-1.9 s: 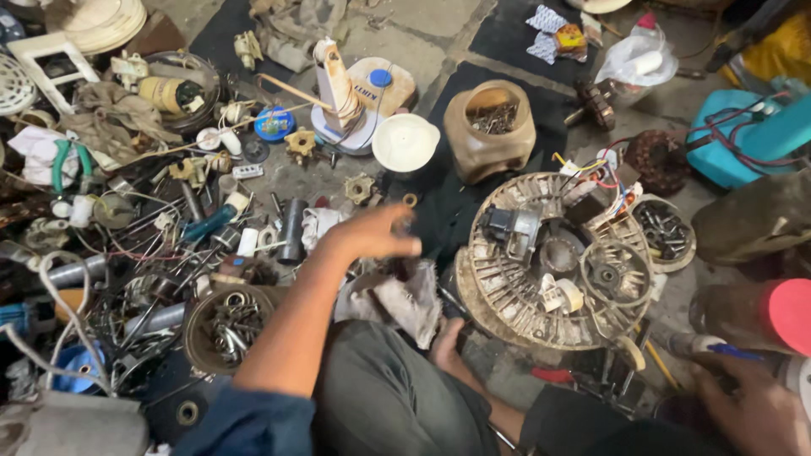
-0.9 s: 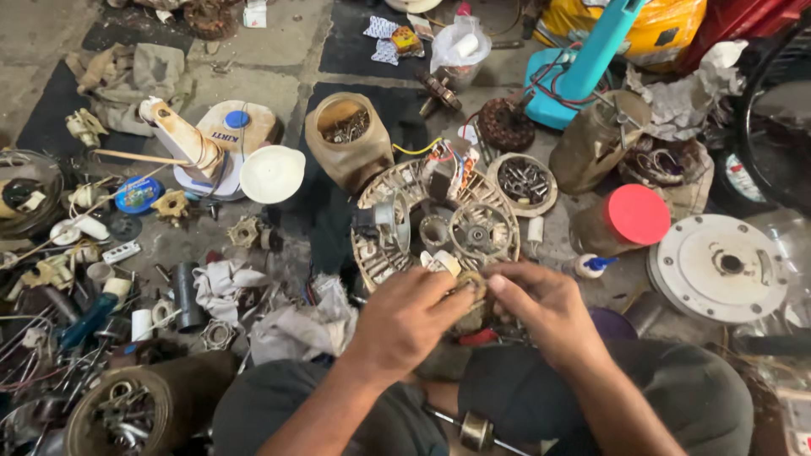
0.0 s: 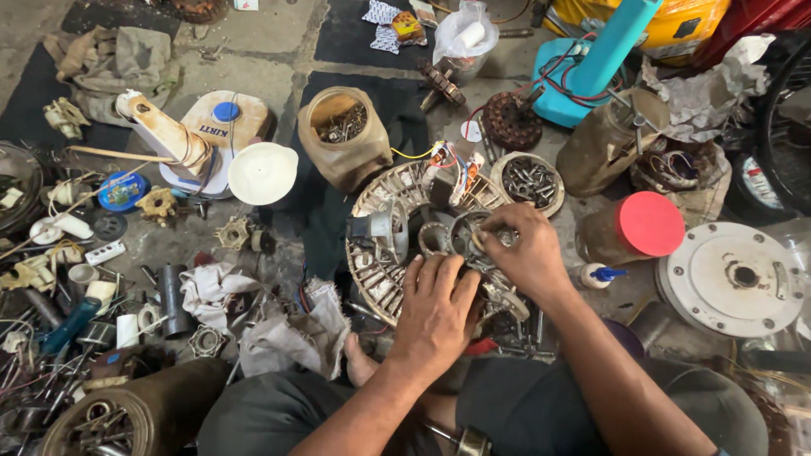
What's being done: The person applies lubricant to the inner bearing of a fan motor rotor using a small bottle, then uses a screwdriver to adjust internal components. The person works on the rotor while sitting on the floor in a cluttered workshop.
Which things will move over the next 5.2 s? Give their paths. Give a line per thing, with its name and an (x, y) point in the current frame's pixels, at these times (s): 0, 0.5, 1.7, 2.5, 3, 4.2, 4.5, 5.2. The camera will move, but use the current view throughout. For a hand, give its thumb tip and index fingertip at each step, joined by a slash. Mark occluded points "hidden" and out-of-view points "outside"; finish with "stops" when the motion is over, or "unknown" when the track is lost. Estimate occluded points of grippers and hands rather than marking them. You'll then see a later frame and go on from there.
round spoked metal motor end cover: (479, 238) (474, 239) (472, 243) (477, 263) (473, 258) (480, 264) (477, 264) (474, 255)
small tan felt washer: (482, 237) (473, 243) (478, 249) (481, 275) hidden hidden hidden hidden
left hand: (471, 305)/(474, 271) (464, 303)/(472, 265) (456, 291)/(467, 256) (445, 322)/(471, 279) (452, 308)/(464, 271) (457, 311)/(470, 274) (461, 310)/(465, 283) (458, 317)/(473, 280)
right hand: (485, 238)/(489, 228) (485, 244)/(482, 230) (487, 249)/(490, 237) (491, 274)/(498, 264) (482, 273)/(482, 257) (488, 276)/(485, 262) stops

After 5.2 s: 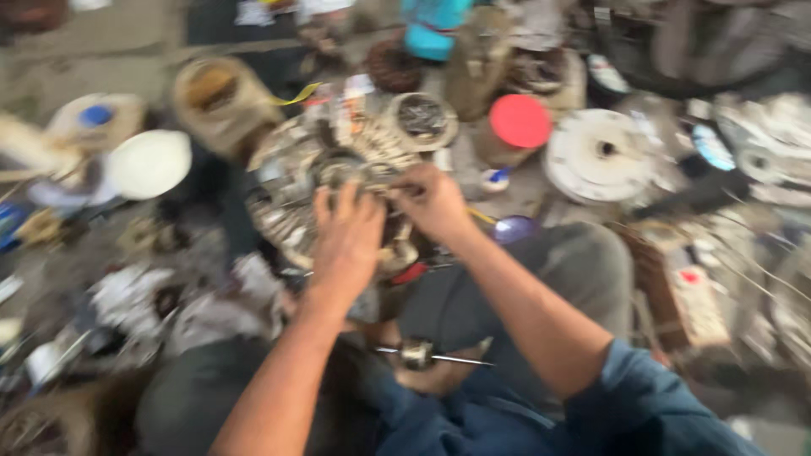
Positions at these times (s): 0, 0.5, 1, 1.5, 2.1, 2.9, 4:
small white oil bottle with blue nozzle: (494, 180) (494, 180) (494, 180) (496, 183) (571, 155) (446, 130) (431, 149)
left hand: (377, 236)/(380, 199) (373, 229)/(388, 193) (372, 239)/(388, 186) (384, 227)/(392, 183) (388, 227)/(395, 192) (384, 232)/(343, 186) (382, 230)/(341, 186)
right hand: (394, 195)/(395, 182) (688, 236)/(691, 225) (518, 218)/(506, 173) (489, 203)/(488, 179) (563, 158)/(562, 139) (462, 119)/(460, 115) (425, 155)/(436, 143)

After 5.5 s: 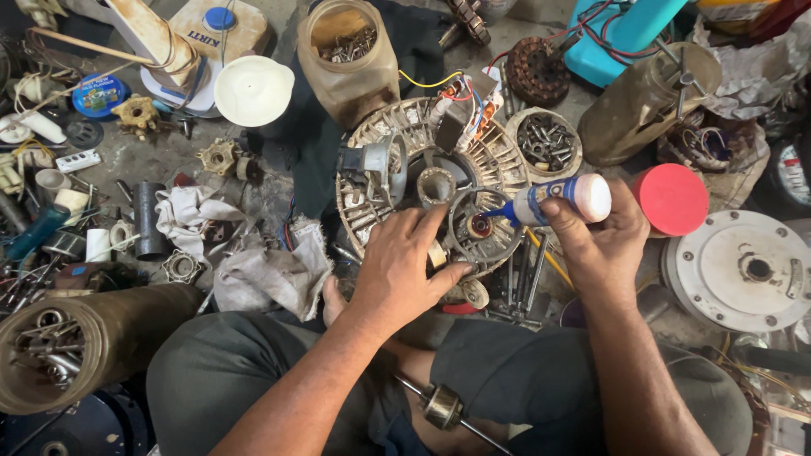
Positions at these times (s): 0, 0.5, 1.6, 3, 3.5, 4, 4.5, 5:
small white oil bottle with blue nozzle: (558, 203) (549, 212) (554, 209) (616, 189) (610, 190) (580, 194) (591, 194) (604, 193)
round spoked metal motor end cover: (483, 224) (482, 225) (483, 224) (494, 229) (501, 229) stops
left hand: (465, 269)/(442, 202) (466, 269)/(443, 200) (465, 269)/(443, 200) (476, 234)/(476, 218) (489, 238)/(486, 219) (488, 216)/(479, 207) (485, 237)/(490, 232) (494, 233)/(497, 224)
right hand: (547, 206)/(567, 192) (542, 216)/(559, 202) (547, 213)/(566, 201) (658, 173)/(624, 172) (653, 174)/(616, 174) (626, 182)/(583, 192) (640, 181)/(594, 192) (658, 181)/(614, 187)

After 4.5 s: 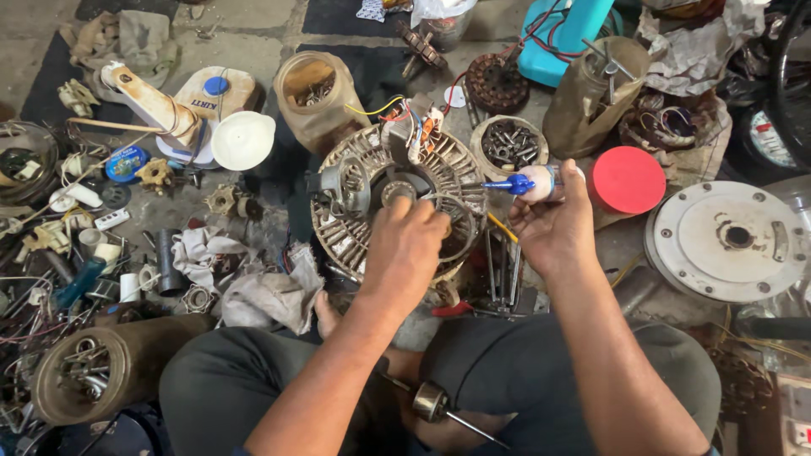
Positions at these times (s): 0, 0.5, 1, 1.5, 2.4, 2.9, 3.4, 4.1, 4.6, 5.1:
small white oil bottle with blue nozzle: (537, 184) (549, 181) (555, 175) (530, 186) (487, 196) (485, 196) (492, 194) (493, 198) (558, 198) (489, 207)
left hand: (434, 234)/(440, 230) (446, 231)/(450, 222) (443, 241)/(446, 216) (450, 271)/(435, 230) (434, 278)/(408, 219) (431, 277)/(397, 214) (432, 277)/(396, 212) (431, 278)/(396, 211) (429, 275)/(395, 213) (422, 270)/(393, 219)
right hand: (576, 165)/(541, 181) (593, 162)/(557, 174) (599, 160)/(562, 171) (554, 167)/(541, 168) (482, 190)/(502, 191) (473, 196)/(496, 187) (480, 194)/(504, 181) (485, 190)/(502, 182) (576, 176)/(570, 178) (488, 202)/(506, 189)

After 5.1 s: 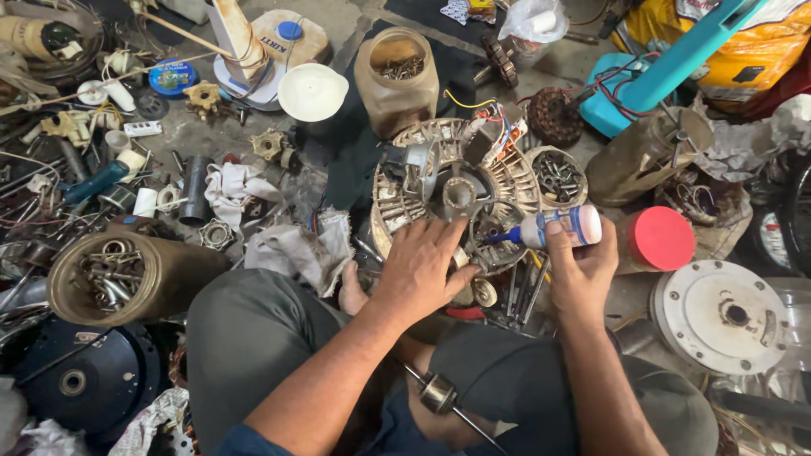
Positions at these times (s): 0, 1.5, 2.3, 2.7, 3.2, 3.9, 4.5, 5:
small white oil bottle with blue nozzle: (555, 229) hidden (603, 276) stops
left hand: (474, 271)/(461, 215) (306, 166)/(306, 161) (328, 156)/(329, 154) (330, 157)/(321, 149) (318, 165)/(313, 163) (335, 162)/(336, 157) (333, 150)/(332, 157) (340, 156)/(337, 147)
right hand: (555, 225)/(571, 217) (574, 267)/(597, 255) (628, 241)/(638, 239) (628, 240)/(637, 236) (630, 239)/(643, 234) (635, 238)/(647, 228) (622, 261)/(631, 249) (594, 264)/(602, 248)

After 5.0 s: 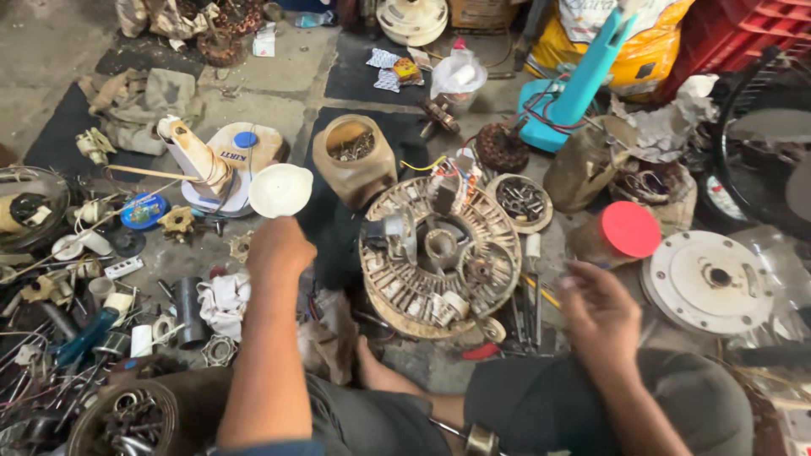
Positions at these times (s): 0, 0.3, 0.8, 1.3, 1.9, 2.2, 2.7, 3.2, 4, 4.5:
dark metal bearing retainer plate: hidden (492, 351) (480, 271) (472, 275) (473, 276) (471, 277) (481, 275) hidden hidden hidden
left hand: (306, 247)/(301, 239) (490, 356)/(489, 339) (456, 308)/(460, 290) (457, 311)/(464, 293) (458, 310)/(464, 289) (458, 307)/(463, 281) (497, 342)/(517, 319) (484, 308)/(485, 276) stops
right hand: (563, 282)/(565, 264) (495, 337)/(479, 320) (487, 266)/(489, 246) (482, 274)/(484, 256) (479, 274)/(484, 260) (476, 275)/(482, 261) (503, 346)/(496, 338) (532, 290)/(531, 281) (509, 300)/(506, 293) (501, 261)/(499, 249)

